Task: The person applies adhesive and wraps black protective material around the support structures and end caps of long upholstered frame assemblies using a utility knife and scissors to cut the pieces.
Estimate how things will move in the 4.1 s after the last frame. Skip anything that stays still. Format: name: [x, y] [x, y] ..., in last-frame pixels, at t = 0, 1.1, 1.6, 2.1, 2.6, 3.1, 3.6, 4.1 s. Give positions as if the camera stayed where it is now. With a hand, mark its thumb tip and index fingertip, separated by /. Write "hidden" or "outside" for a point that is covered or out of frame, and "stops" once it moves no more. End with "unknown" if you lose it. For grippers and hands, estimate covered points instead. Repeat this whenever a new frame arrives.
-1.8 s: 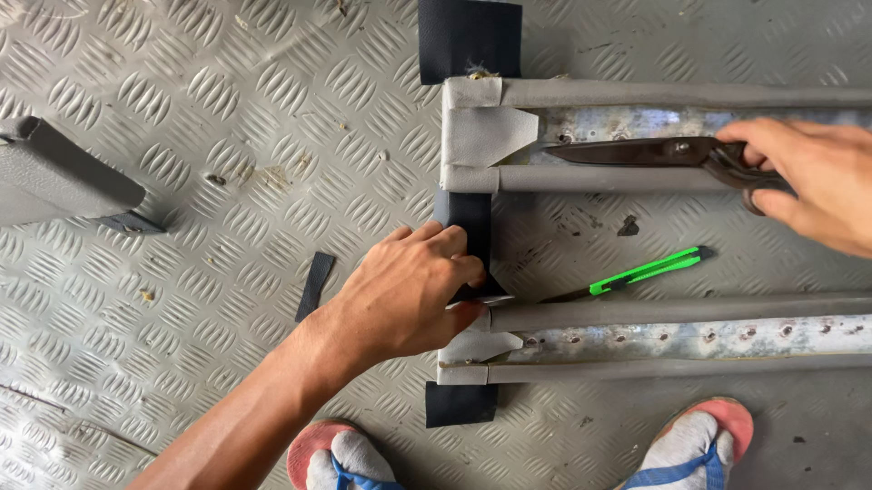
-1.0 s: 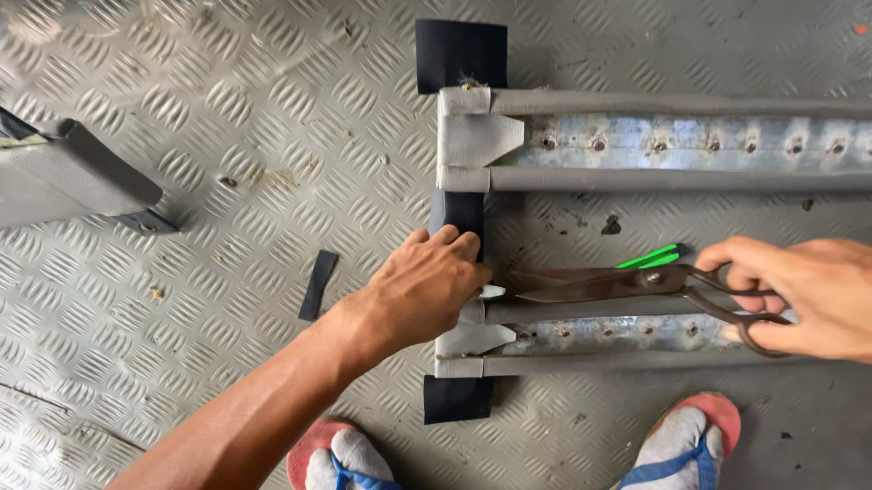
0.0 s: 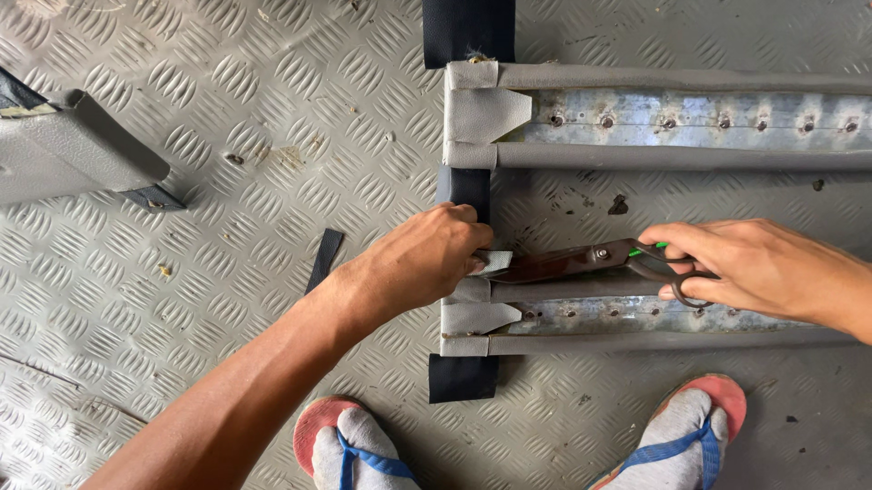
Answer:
large dark metal scissors: [605, 257] [588, 269] [570, 271] [557, 268] [529, 271] [679, 204] [685, 193] [685, 193]
vinyl offcut with pale woven backing: [493, 261] [495, 263] [493, 259] [490, 259] [493, 255] [334, 311] [290, 304] [290, 304]
black vinyl wrapping sheet: [469, 195] [469, 196] [470, 194] [471, 194] [471, 191] [468, 224] stops
left hand: [485, 269]/[482, 252] [484, 269]/[480, 255] [481, 268]/[482, 250] [479, 264]/[480, 249] [484, 261]/[483, 246] [338, 313]/[361, 295] [453, 270]/[425, 287] [453, 272]/[423, 284]
right hand: [677, 288]/[646, 235] [656, 306]/[627, 248] [630, 317]/[607, 253] [616, 311]/[591, 251] [593, 308]/[564, 253] [731, 252]/[724, 220] [504, 276]/[503, 262] [479, 276]/[492, 264]

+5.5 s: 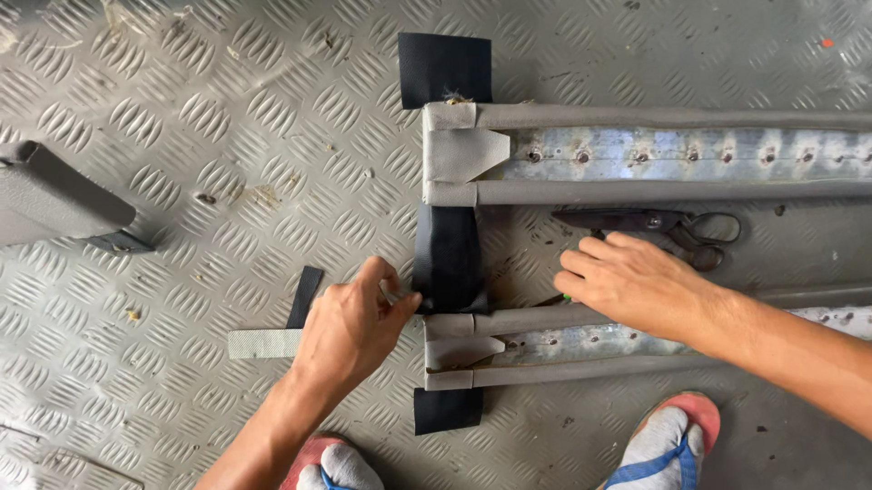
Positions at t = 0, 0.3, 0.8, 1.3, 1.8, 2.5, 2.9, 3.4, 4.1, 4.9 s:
green utility knife: [597, 238] [591, 268] [526, 319] [498, 329] [501, 315] [455, 306] [451, 302] [444, 311] [471, 302] [484, 287]
left hand: [417, 296]/[391, 284] [406, 288]/[388, 286] [449, 297]/[447, 299] [467, 317]/[464, 311] [444, 306]/[446, 312] [427, 305]/[425, 324] [425, 307]/[426, 322] [427, 313]/[421, 319] [423, 307]/[420, 318] [414, 321]/[416, 323]
right hand: [590, 292]/[579, 287] [586, 280]/[583, 261] [508, 328]/[504, 303] [497, 339]/[475, 310] [497, 320]/[478, 303] [481, 308]/[485, 300] [464, 305]/[463, 295] [466, 309]/[465, 303] [483, 307]/[487, 297] [481, 314]/[516, 299]

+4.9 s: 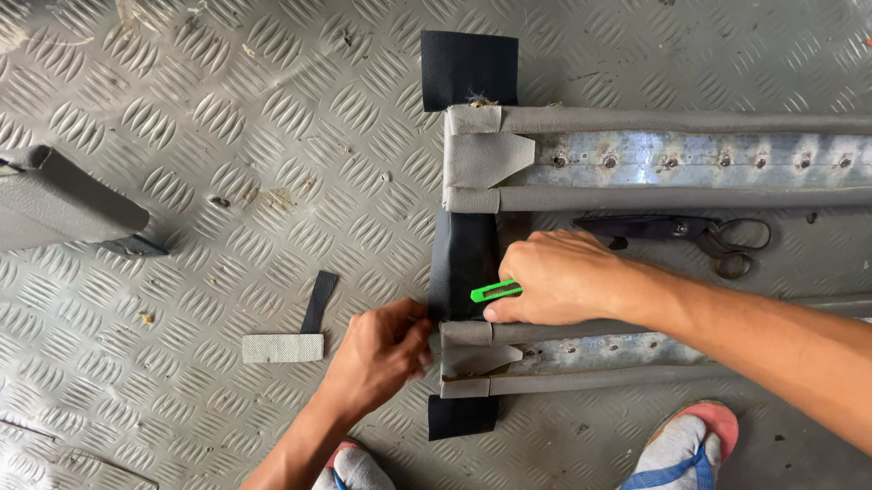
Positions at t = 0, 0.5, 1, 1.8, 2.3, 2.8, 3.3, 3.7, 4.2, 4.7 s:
green utility knife: [500, 290] [500, 287] [502, 284] [479, 312] [484, 319] [514, 319] [514, 315] [669, 316] stops
left hand: [428, 323]/[429, 324] [446, 309]/[433, 335] [440, 313]/[429, 331] [439, 313]/[425, 336] [439, 312]/[425, 332] [439, 306]/[427, 328] [440, 307]/[425, 306] [432, 259]/[415, 242] [449, 255]/[443, 228] [449, 252]/[443, 222]
right hand: [497, 317]/[532, 302] [496, 317]/[523, 304] [503, 311]/[519, 289] [496, 312]/[504, 307] [508, 317]/[513, 312] [504, 304]/[524, 290] [517, 304]/[522, 294] [540, 257]/[538, 234] [481, 254]/[495, 223] [462, 262]/[489, 224]

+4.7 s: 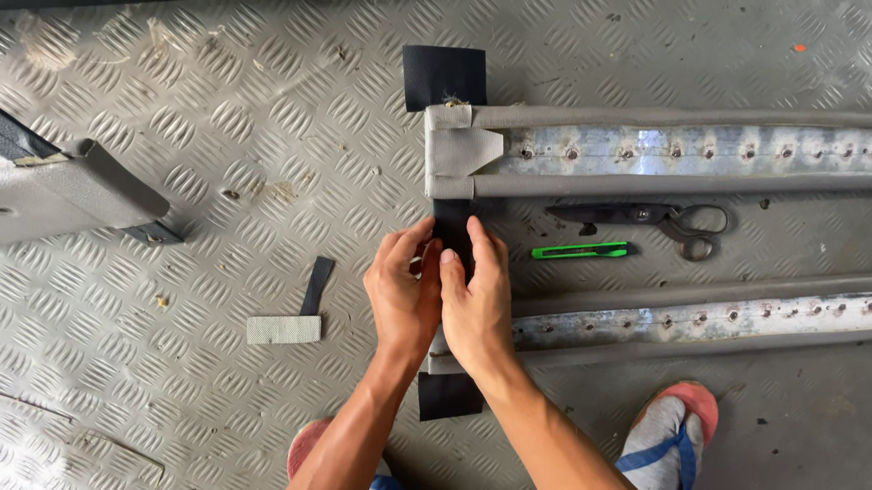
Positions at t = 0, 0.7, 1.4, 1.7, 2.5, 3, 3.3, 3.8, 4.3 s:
left hand: [436, 244]/[430, 217] [437, 238]/[432, 202] [437, 240]/[433, 202] [438, 263]/[430, 228] [433, 284]/[440, 276] [446, 276]/[440, 269] [447, 271]/[452, 257] [450, 272]/[443, 269] [460, 256]/[464, 245]
right hand: [449, 254]/[474, 220] [461, 231]/[474, 207] [461, 220]/[451, 210] [486, 231]/[479, 223] [479, 289]/[475, 277] [468, 275]/[469, 268] [474, 243]/[470, 232] [468, 216]/[465, 210] [454, 201]/[451, 202]

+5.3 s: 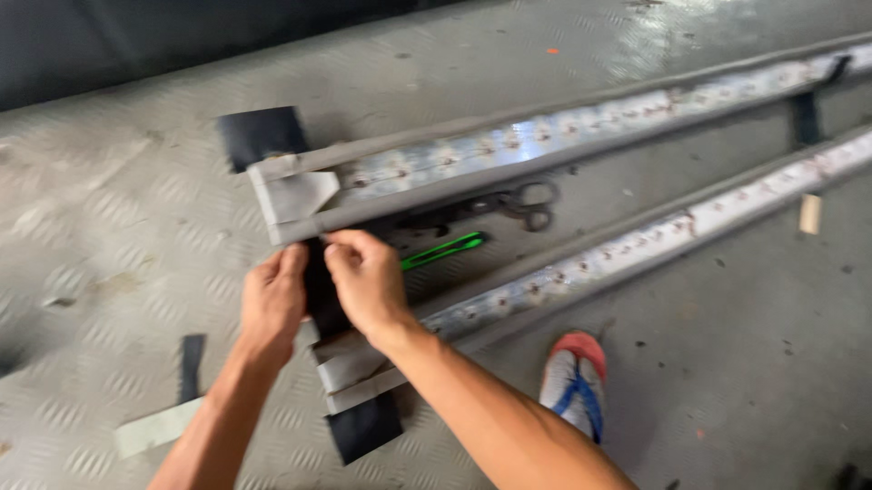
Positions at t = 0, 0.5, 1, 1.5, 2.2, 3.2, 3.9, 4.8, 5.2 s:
left hand: [297, 246]/[317, 266] [293, 242]/[311, 247] [307, 237]/[326, 242] [323, 262]/[326, 285] [328, 302]/[323, 302] [353, 404]/[351, 381] [351, 395]/[352, 381] [363, 394]/[350, 382] [360, 395]/[348, 383]
right hand: [331, 248]/[327, 240] [357, 285]/[348, 274] [463, 222]/[457, 213] [424, 243]/[417, 233] [352, 301]/[355, 289] [418, 411]/[412, 398] [381, 387]/[383, 397] [376, 389]/[377, 399] [375, 391]/[378, 400]

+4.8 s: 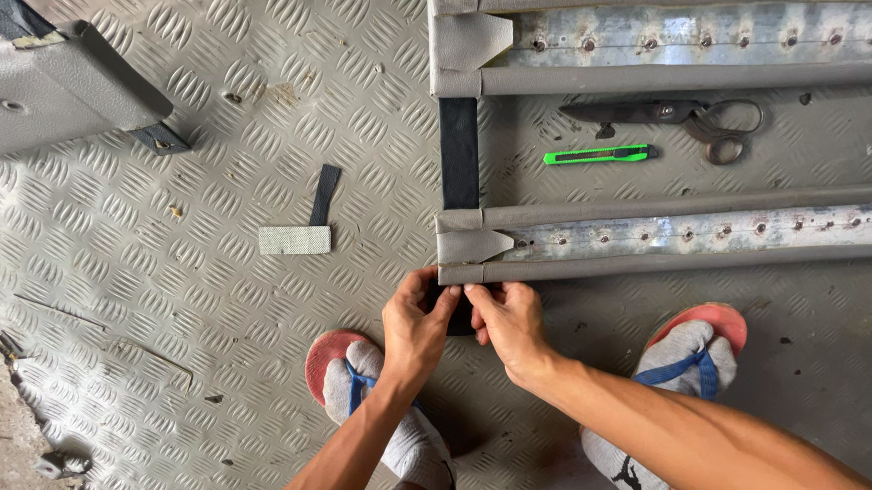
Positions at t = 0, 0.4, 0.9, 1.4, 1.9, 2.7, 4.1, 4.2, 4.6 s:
green utility knife: [597, 155] [597, 155] [597, 155] [558, 154] [480, 341] [468, 325] [463, 346] [461, 344] [479, 364]
left hand: [455, 286]/[445, 272] [452, 286]/[442, 273] [454, 287]/[448, 276] [451, 288]/[450, 276] [464, 296]/[469, 280] [455, 269]/[471, 256] [443, 244]/[461, 240] [444, 242]/[461, 240] [449, 232]/[462, 230]
right hand: [469, 286]/[466, 296] [468, 288]/[467, 297] [551, 256]/[547, 247] [555, 170]/[563, 147] [492, 325]/[479, 327] [483, 299]/[487, 282] [462, 266]/[467, 257] [460, 262]/[466, 256] [484, 290]/[491, 270]

